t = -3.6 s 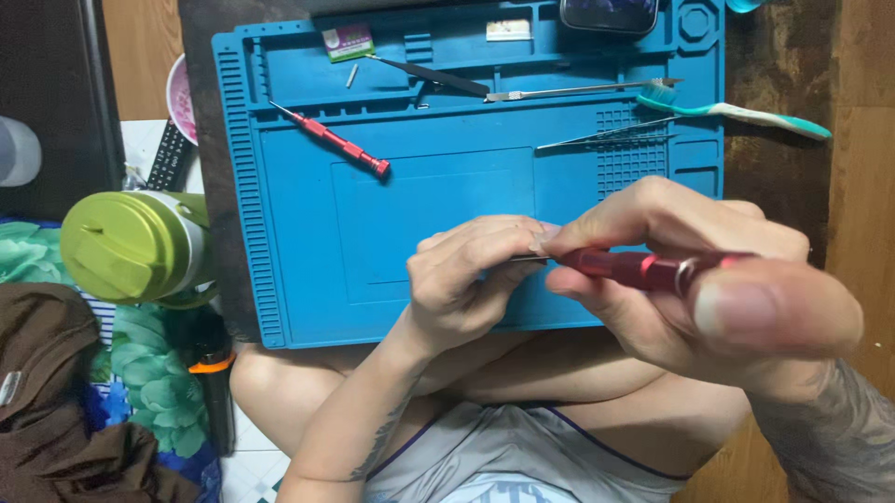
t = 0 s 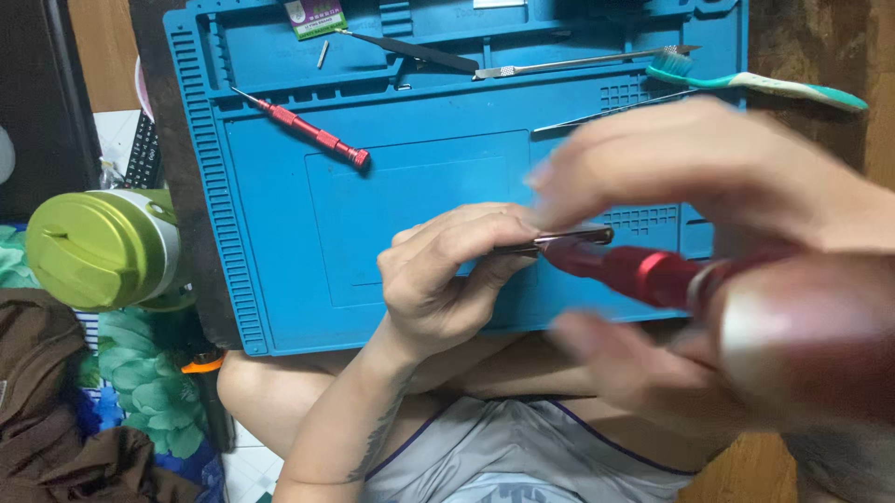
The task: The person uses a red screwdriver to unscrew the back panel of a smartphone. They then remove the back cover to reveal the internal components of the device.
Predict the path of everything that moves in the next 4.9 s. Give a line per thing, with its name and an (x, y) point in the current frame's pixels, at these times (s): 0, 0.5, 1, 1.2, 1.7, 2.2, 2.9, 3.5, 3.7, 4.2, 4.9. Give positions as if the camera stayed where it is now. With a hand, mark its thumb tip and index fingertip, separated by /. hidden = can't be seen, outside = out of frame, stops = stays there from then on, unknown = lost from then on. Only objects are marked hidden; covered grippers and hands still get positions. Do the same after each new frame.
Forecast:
white smartphone with black screen: (548, 242) (550, 236) (546, 235) (545, 234) (544, 223) (558, 249) (530, 262) (567, 341) (561, 346) (546, 310) (545, 303)
dark red screwdriver with silver rings: hidden hidden hidden (822, 214) (763, 195) (647, 229) (627, 291) outside (814, 311) (793, 315) (785, 316)
left hand: (528, 258)/(525, 238) (527, 254)/(530, 236) (526, 252)/(525, 233) (525, 260)/(533, 244) (541, 281)/(555, 258) (568, 314)/(556, 298) (491, 161)/(492, 119) (606, 365)/(596, 330) (606, 363)/(601, 331) (584, 328)/(575, 297) (586, 322)/(577, 292)

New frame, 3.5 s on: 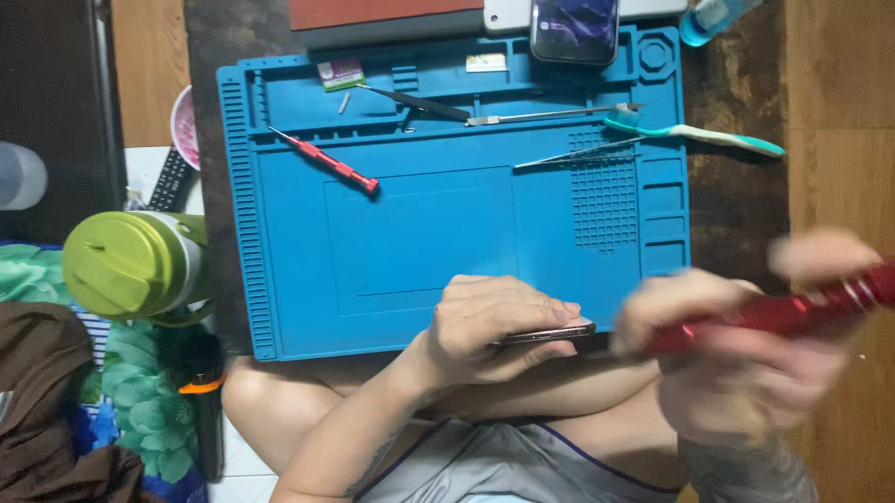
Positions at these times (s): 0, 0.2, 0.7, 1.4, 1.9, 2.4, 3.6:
white smartphone with black screen: (543, 333) (538, 337) (526, 307) (525, 301) (525, 303) (522, 302) (520, 297)
dark red screwdriver with silver rings: (762, 317) (718, 295) (710, 304) (697, 298) (696, 310) (660, 318) (637, 309)
left hand: (574, 352)/(565, 322) (575, 351)/(569, 322) (556, 322)/(548, 295) (558, 317)/(550, 291) (559, 319)/(551, 289) (560, 315)/(549, 286) (551, 308)/(547, 282)
right hand: (738, 344)/(803, 278) (624, 315)/(826, 237) (608, 329)/(586, 308) (591, 330)/(576, 295) (577, 339)/(578, 313) (549, 326)/(571, 295) (550, 332)/(566, 317)

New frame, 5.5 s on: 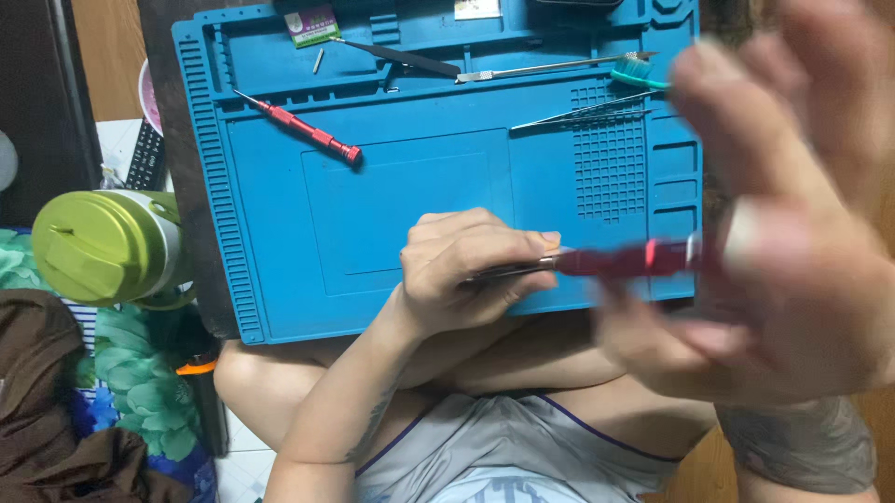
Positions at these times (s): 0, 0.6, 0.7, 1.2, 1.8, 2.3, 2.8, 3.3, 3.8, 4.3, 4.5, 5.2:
white smartphone with black screen: (509, 271) (552, 298) (551, 288) (561, 284) (539, 287) (520, 285) (534, 283) (535, 283) (522, 280) (529, 275) (526, 270) (558, 303)
dark red screwdriver with silver rings: (636, 260) (662, 318) (611, 337) (622, 351) (892, 366) (726, 301) (723, 302) (711, 300) (604, 405) (670, 355) (712, 352) (673, 316)
left hand: (554, 287)/(539, 253) (538, 312)/(540, 307) (527, 314)/(543, 308) (546, 288)/(513, 313) (536, 304)/(546, 284) (531, 296)/(542, 281) (530, 299)/(544, 281) (529, 297)/(542, 281) (529, 295)/(543, 277) (531, 293)/(543, 271) (535, 288)/(541, 266) (541, 321)/(549, 313)
right hand: (682, 303)/(708, 139) (588, 295)/(596, 253) (548, 298)/(545, 268) (560, 291)/(537, 273) (831, 313)/(740, 270) (638, 287)/outside (631, 299)/(887, 229) (613, 309)/(858, 232) (569, 355)/(691, 386) (610, 329)/(781, 345) (645, 320)/(789, 317) (594, 283)/(592, 267)

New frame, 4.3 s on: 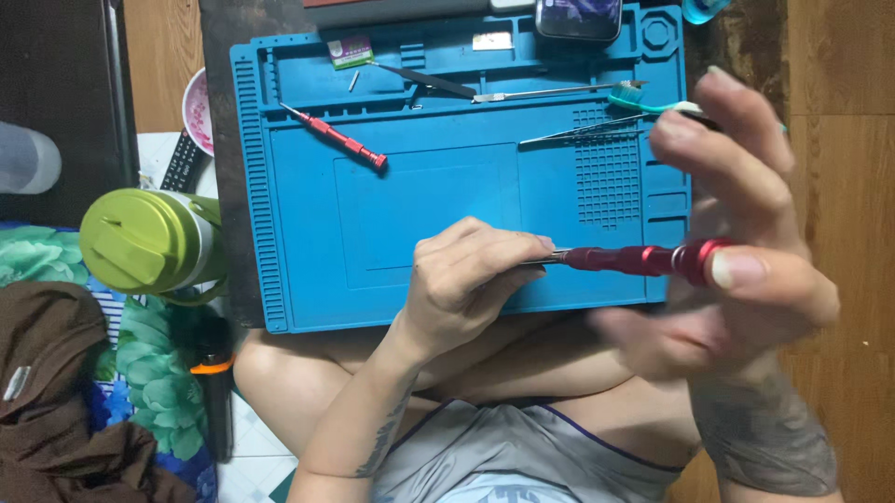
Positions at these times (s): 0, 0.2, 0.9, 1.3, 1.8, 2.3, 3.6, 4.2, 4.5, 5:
white smartphone with black screen: (534, 260) (531, 255) (559, 278) (521, 265) (537, 212) (513, 201) (513, 215) (517, 227) (518, 220) (510, 220)
dark red screwdriver with silver rings: (636, 260) (648, 250) (634, 274) (581, 303) (609, 236) (591, 188) (631, 228) stops
left hand: (536, 275)/(546, 256) (539, 273)/(545, 252) (545, 291)/(551, 288) (498, 131)/(482, 141) (561, 236)/(533, 163) (569, 238)/(536, 185) (550, 229)/(541, 225) (560, 230)/(548, 227) (557, 228)/(541, 228) (555, 231)/(540, 232)
right hand: (601, 290)/(723, 271) (630, 279)/(729, 254) (591, 275)/(589, 260) (526, 282)/(541, 277) (536, 254)/(556, 221) (597, 210)/(588, 189) (538, 241)/(534, 209) (525, 240)/(495, 234) (528, 241)/(501, 237) (514, 235)/(494, 244)

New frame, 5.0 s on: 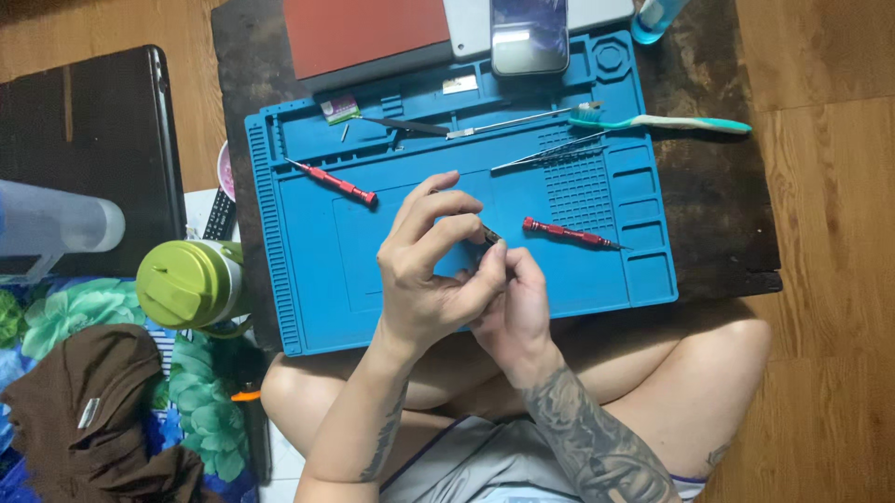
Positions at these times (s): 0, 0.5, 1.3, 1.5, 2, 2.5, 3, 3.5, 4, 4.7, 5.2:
white smartphone with black screen: (481, 242) (485, 235) (482, 256) (466, 241) (459, 234) (457, 233) (458, 243) (470, 302) (446, 311) (442, 261) (459, 247)
left hand: (504, 249)/(488, 251) (506, 245)/(490, 247) (498, 314)/(495, 226) (504, 303)/(494, 212) (486, 309)/(473, 208) (480, 277)/(474, 210) (478, 299)/(457, 232) (509, 392)/(489, 372) (384, 327)/(421, 253) (380, 256)/(415, 198) (394, 250)/(398, 205)
right hand: (498, 255)/(480, 265) (506, 259)/(485, 266) (515, 227)/(510, 210) (493, 251)/(501, 221) (474, 263)/(506, 277) (470, 267)/(488, 295) (479, 280)/(485, 257) (515, 333)/(479, 280) (465, 375)/(476, 314) (494, 304)/(480, 258) (502, 261)/(496, 235)

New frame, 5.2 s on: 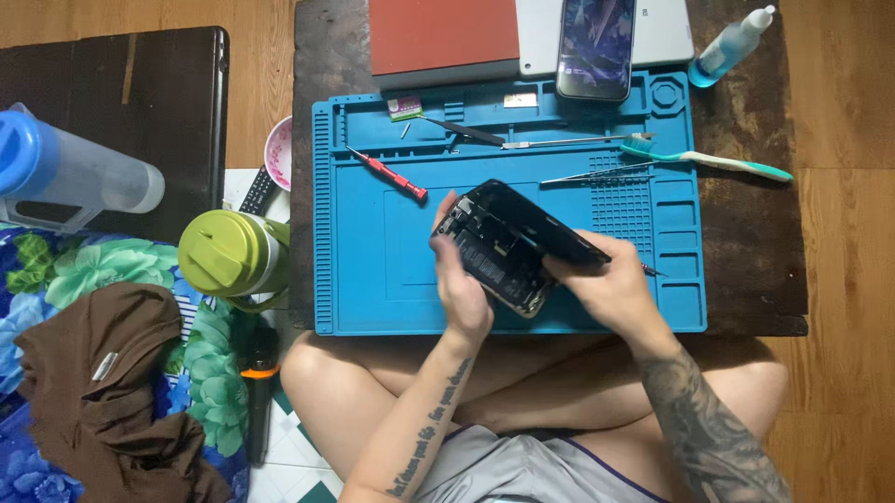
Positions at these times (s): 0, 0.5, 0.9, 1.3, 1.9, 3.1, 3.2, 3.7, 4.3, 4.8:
white smartphone with black screen: (503, 250) (511, 254) (512, 259) (515, 266) (511, 263) (521, 248) (521, 250) (513, 250) stops
dark red screwdriver with silver rings: (647, 270) (647, 270) (647, 270) (647, 270) (647, 270) (598, 231) (569, 221) (557, 211) (551, 208) (559, 212)
left hand: (443, 244)/(450, 203) (480, 269)/(467, 220) (468, 275)/(472, 236) (467, 272)/(475, 240) (463, 252)/(477, 219) (498, 306)/(496, 198) (499, 309)/(498, 198) (501, 309)/(495, 203) (479, 264)/(485, 207) (467, 244)/(487, 212)
right hand: (541, 269)/(539, 244) (545, 246)/(538, 229) (555, 255)/(538, 239) (562, 256)/(543, 234) (549, 302)/(580, 206) (580, 265)/(604, 234) (559, 258)/(620, 207) (552, 250)/(612, 204) (556, 244)/(606, 199) (560, 249)/(611, 209)

